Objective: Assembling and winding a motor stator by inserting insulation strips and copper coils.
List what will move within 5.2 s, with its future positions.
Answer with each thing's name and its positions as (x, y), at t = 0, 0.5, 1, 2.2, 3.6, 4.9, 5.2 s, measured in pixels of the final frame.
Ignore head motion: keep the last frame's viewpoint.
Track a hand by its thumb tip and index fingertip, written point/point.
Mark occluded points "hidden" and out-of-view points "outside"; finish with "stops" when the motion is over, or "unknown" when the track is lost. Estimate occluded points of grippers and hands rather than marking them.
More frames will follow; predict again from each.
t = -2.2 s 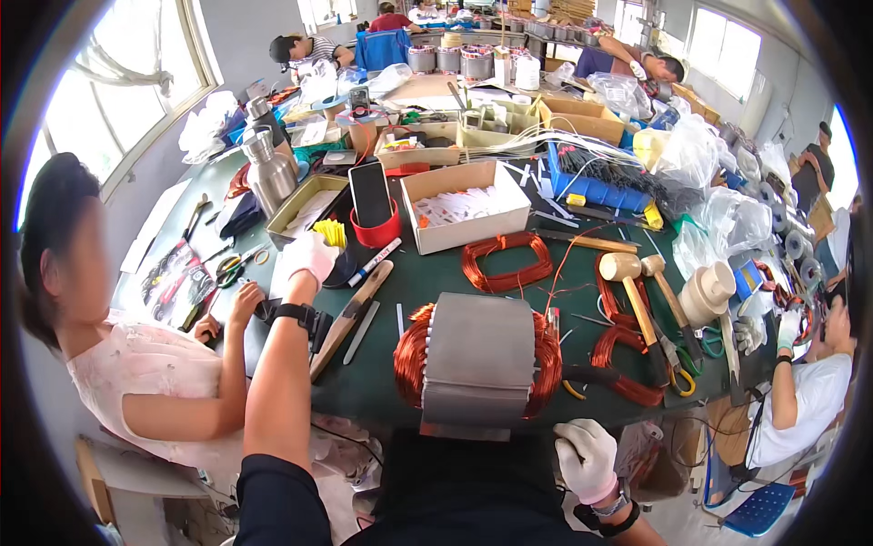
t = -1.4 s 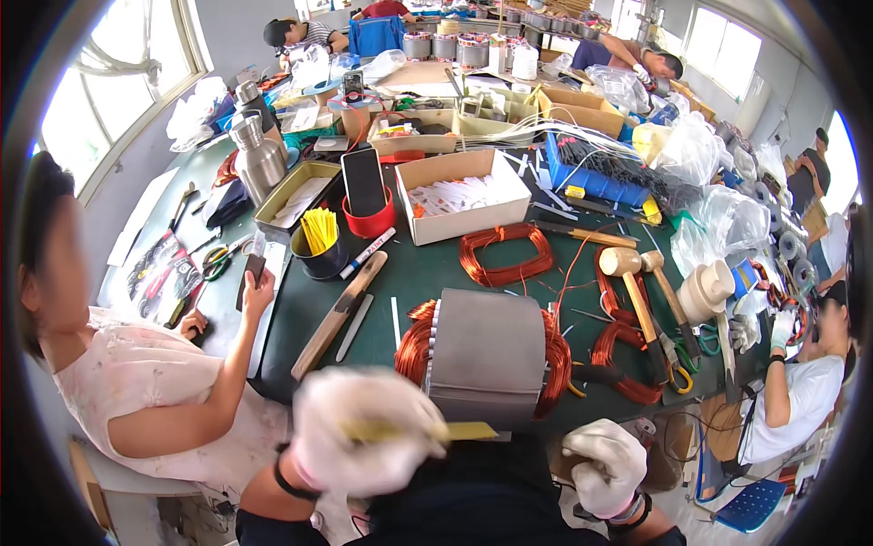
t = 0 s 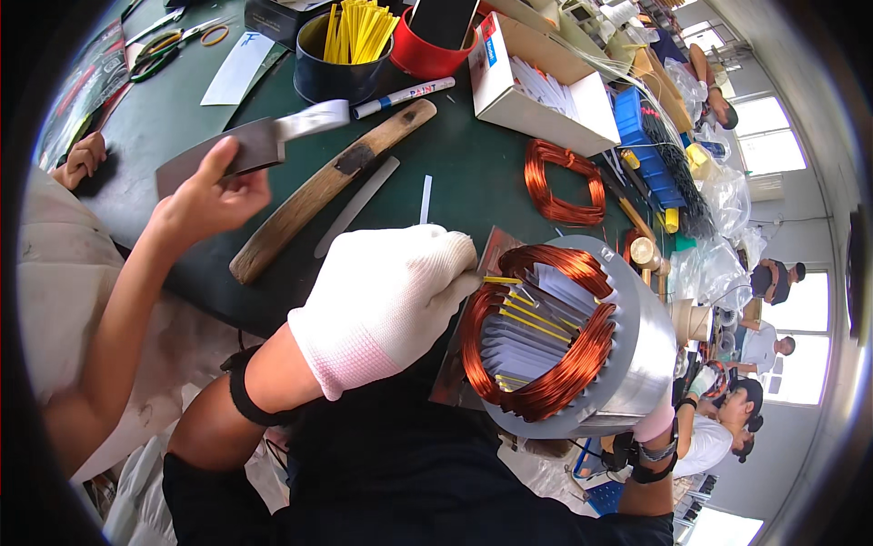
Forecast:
motor stator with copper windings: (573, 336) (573, 336) (573, 336) (573, 336) (573, 336) (428, 281) (474, 305)
yellow insulation strip: (499, 280) (497, 284) (497, 277) hidden (542, 296) hidden hidden
black-handled metal pressing tool: (536, 300) (534, 302) (495, 288) (561, 328) (771, 286) (394, 305) (389, 302)
flat grey stick: (356, 206) (356, 206) (356, 206) (356, 206) (491, 273) hidden hidden
left hand: (459, 279)/(456, 271) (458, 287)/(458, 276) (446, 269)/(444, 259) (481, 267)/(455, 257) (434, 282)/(455, 264) (332, 251)/(270, 159) (396, 317)/(330, 162)
right hand: (629, 366)/(631, 350) (608, 379)/(613, 359) (607, 371)/(615, 353) (611, 363)/(621, 365) (748, 297)/(710, 260) (599, 397)/(597, 401) (597, 390)/(599, 391)

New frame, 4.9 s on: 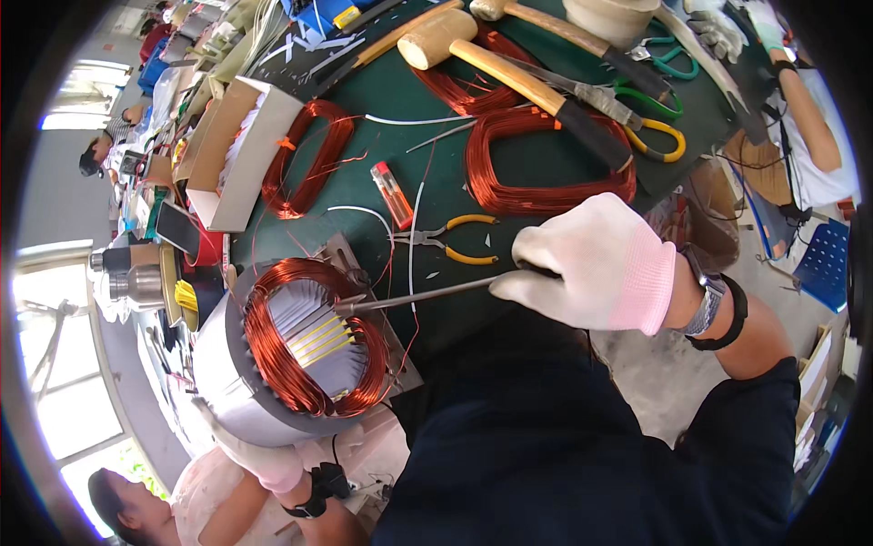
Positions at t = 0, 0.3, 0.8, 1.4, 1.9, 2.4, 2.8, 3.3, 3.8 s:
motor stator with copper windings: (289, 352) (292, 354) (292, 354) (276, 365) (284, 353) (290, 355) (296, 370) (296, 376) (299, 378)
black-handled metal pressing tool: (436, 293) (424, 289) (398, 289) (317, 326) (354, 301) (408, 292) (441, 307) (441, 314) (435, 314)
left hand: (221, 406)/(212, 387) (250, 406)/(196, 394) (243, 411)/(200, 389) (230, 414)/(192, 396) (253, 408)/(198, 391) (254, 417)/(199, 401) (247, 431)/(205, 408) (245, 431)/(214, 402) (238, 425)/(221, 395)
right hand: (507, 289)/(553, 270) (485, 288)/(530, 262) (449, 283)/(488, 241) (385, 318)/(364, 309) (407, 284)/(447, 249) (490, 277)/(527, 237) (527, 304)/(539, 259) (518, 312)/(533, 268) (523, 316)/(539, 272)

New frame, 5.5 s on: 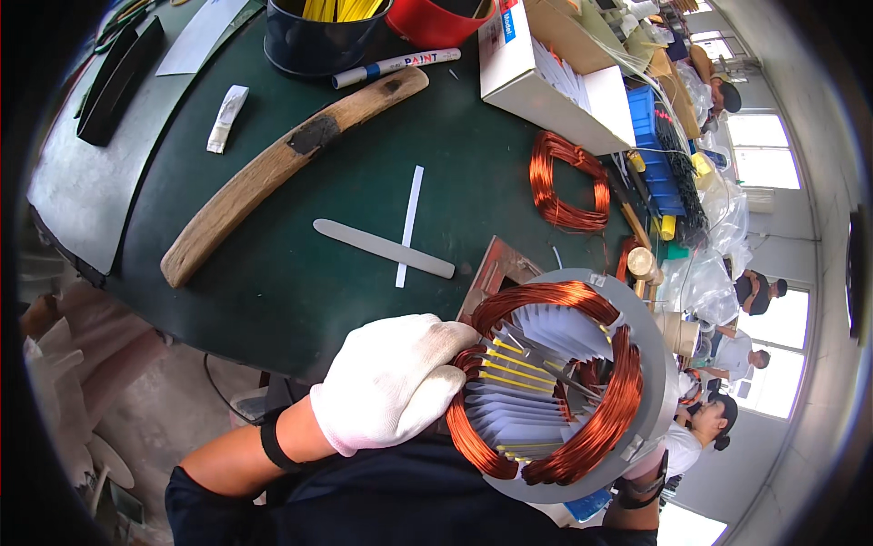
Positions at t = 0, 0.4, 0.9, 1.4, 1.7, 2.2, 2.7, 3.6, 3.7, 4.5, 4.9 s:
yellow insulation strip: hidden hidden hidden outside (312, 295) (457, 332) (454, 326) (444, 328) (445, 328) (456, 320) (451, 326)
black-handled metal pressing tool: (576, 384) (497, 329) (642, 420) (556, 364) (507, 331) (567, 368) (566, 370) (556, 365) (556, 363) (569, 371) (565, 370)
left hand: (443, 370)/(471, 333) (431, 361)/(436, 330) (336, 6)/(304, 1) outside (311, 304)/(336, 287) (465, 330)/(473, 327) (447, 315)/(462, 303) (440, 323)/(448, 322) (441, 322)/(450, 322) (454, 307)/(465, 308) (458, 323)/(463, 322)
right hand: (607, 415)/(598, 385) (575, 420)/(608, 371) (615, 415)/(633, 395) (612, 393)/(622, 369) (591, 414)/(598, 389) (643, 409)/(622, 388) (653, 410)/(614, 393) (650, 405)/(618, 384) (649, 407)/(620, 384) (654, 412)/(621, 394) (654, 404)/(625, 390)

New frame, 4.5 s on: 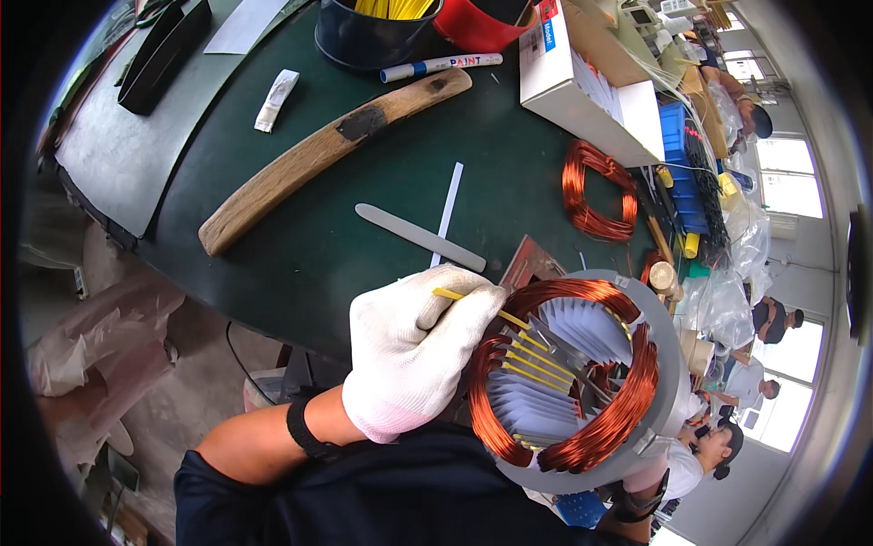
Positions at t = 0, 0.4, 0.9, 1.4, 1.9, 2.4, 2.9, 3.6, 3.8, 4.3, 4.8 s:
yellow insulation strip: (483, 307) (478, 312) (486, 310) (464, 296) (452, 293) (439, 290) (426, 287) (490, 288) (469, 291) (433, 298) (402, 195)
black-handled metal pressing tool: (584, 378) (581, 376) (583, 371) (589, 387) (594, 401) (581, 380) stops
yellow-handled needle-nose pliers: hidden hidden hidden hidden (625, 373) (582, 356) (627, 382) (685, 414) (703, 403) (700, 418) (655, 452)
left hand: (483, 294)/(492, 297) (485, 310)/(490, 310) (486, 305)/(482, 315) (443, 266)/(447, 285) (249, 280)/(262, 245) (286, 234)/(312, 210) (425, 267)/(429, 293) (498, 274)/(491, 291) (458, 268)/(472, 292) (389, 262)/(415, 281) (306, 203)/(328, 133)
right hand: (663, 427)/(632, 406) (663, 418)/(636, 402) (608, 433)/(619, 399) (591, 423)/(607, 406) (596, 411)/(622, 399) (575, 385)/(584, 370) (575, 406)/(583, 391) (688, 422)/(692, 409) (684, 421)/(693, 405) (681, 431)/(692, 410) (637, 465)/(664, 472)

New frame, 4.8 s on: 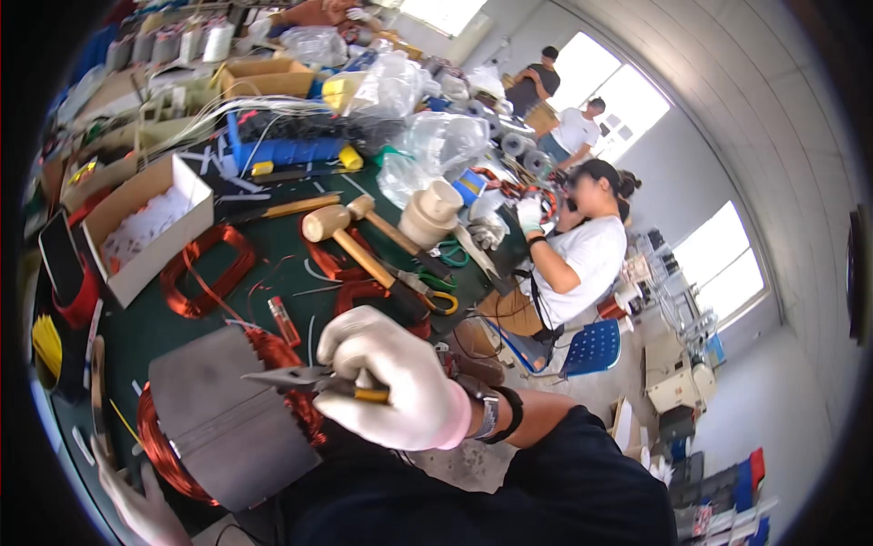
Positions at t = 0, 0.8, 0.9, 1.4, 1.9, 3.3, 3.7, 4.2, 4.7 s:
yellow-handled needle-nose pliers: (316, 381) (115, 487) (139, 451) (190, 417) (201, 415) (191, 419) stops
left hand: (118, 465)/(90, 437) (110, 474)/(95, 446) (144, 480)/(135, 452) (180, 449)/(176, 425) (182, 441)/(177, 418) (182, 447)/(181, 415) (185, 451)/(185, 417) stops
right hand: (324, 402)/(351, 379) (222, 418)/(214, 379) (227, 358)/(210, 319) (281, 287)/(258, 263) (278, 288)/(269, 261) (241, 335)/(259, 271) (243, 335)/(264, 277) (248, 338)/(261, 282) (251, 330)/(256, 288)

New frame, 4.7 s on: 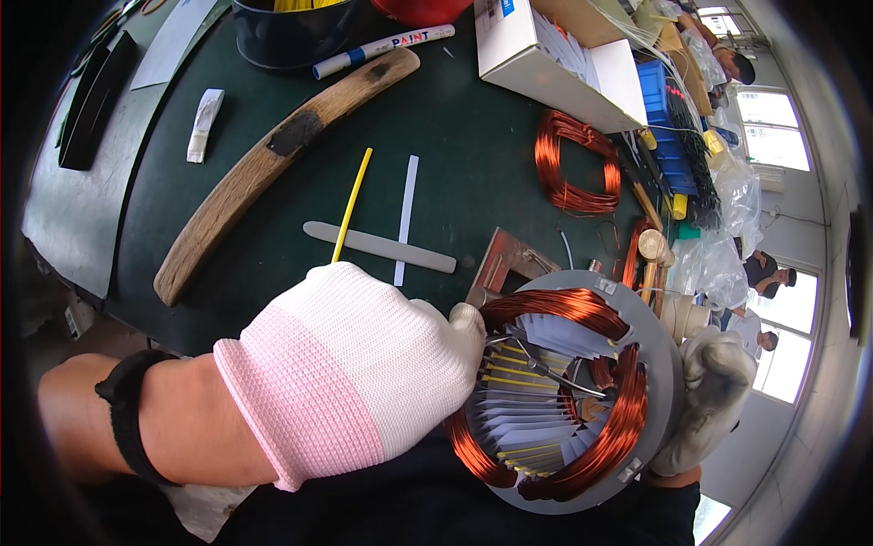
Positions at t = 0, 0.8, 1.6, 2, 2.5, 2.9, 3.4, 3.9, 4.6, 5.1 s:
yellow-handled needle-nose pliers: (491, 341) (500, 338) (427, 350) (481, 342) (493, 337) (502, 332) (494, 334) (486, 336) (492, 335) (464, 299)
left hand: (436, 347)/(460, 308) (435, 334)/(470, 306) (352, 372)/(366, 339) (430, 359)/(453, 309) (442, 347)/(460, 308) (432, 338)/(443, 313) (424, 357)/(427, 331) (435, 355)/(431, 328) (423, 354)/(425, 337) (400, 302)/(428, 275)
right hand: (699, 401)/(706, 354) (666, 419)/(701, 357) (665, 400)/(707, 339) (657, 421)/(707, 338) (670, 390)/(693, 351) (654, 403)/(696, 332) (654, 409)/(698, 330) (666, 420)/(703, 335) (661, 423)/(702, 334) (686, 381)/(703, 348)

